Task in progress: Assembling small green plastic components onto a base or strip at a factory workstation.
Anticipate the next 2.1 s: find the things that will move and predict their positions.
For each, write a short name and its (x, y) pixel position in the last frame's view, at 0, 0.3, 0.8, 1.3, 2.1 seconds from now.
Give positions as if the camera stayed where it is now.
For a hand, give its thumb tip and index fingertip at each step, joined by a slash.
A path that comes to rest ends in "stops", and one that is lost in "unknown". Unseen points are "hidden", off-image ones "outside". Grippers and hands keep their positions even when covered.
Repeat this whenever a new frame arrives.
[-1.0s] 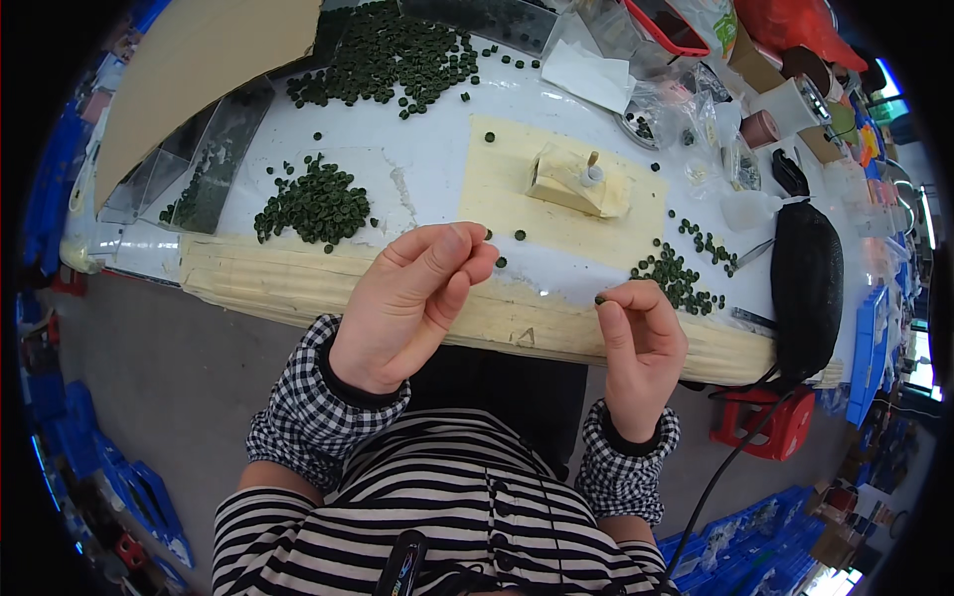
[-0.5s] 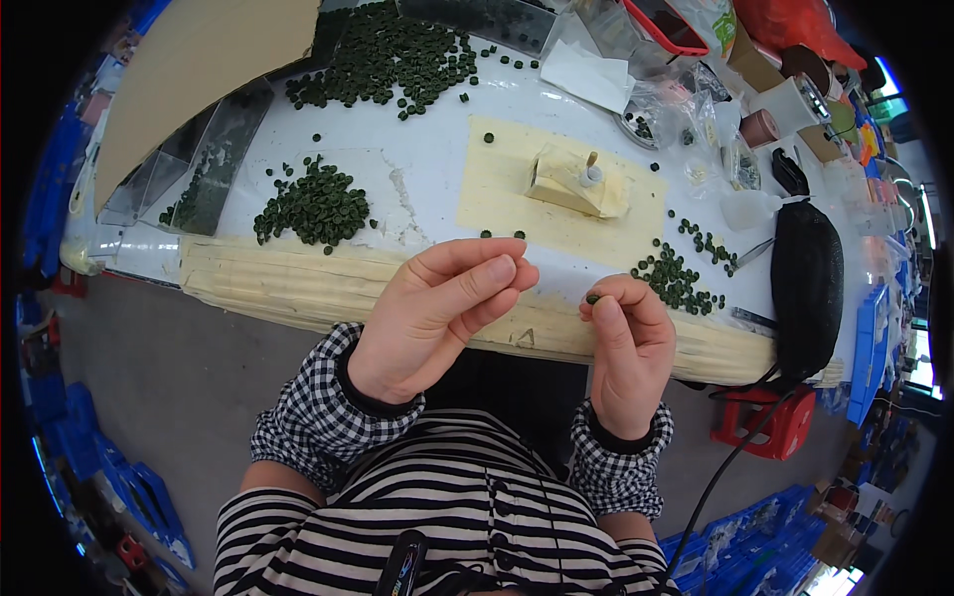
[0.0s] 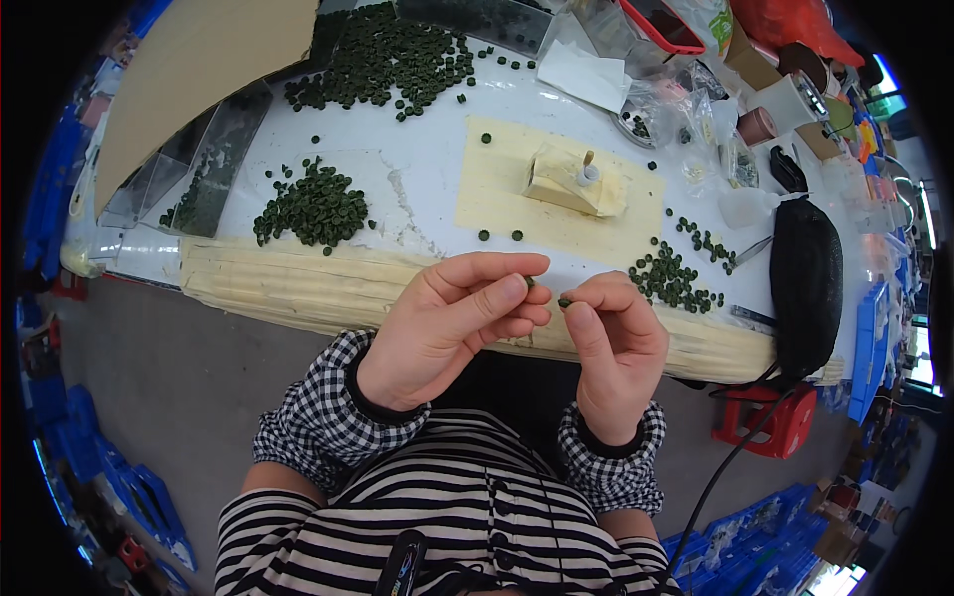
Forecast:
small dark green plastic cap: (529, 282) (533, 293) stops
small dark green plastic disc: (565, 302) (557, 297) (549, 291) stops
left hand: (503, 280)/(536, 264) (512, 297)/(531, 275) (522, 314)/(531, 282) (519, 307)/(530, 278) (516, 301)/(531, 277)
right hand: (564, 312)/(569, 300) (558, 307)/(564, 295) (548, 306)/(556, 292) (538, 318)/(549, 291) (540, 326)/(546, 293)

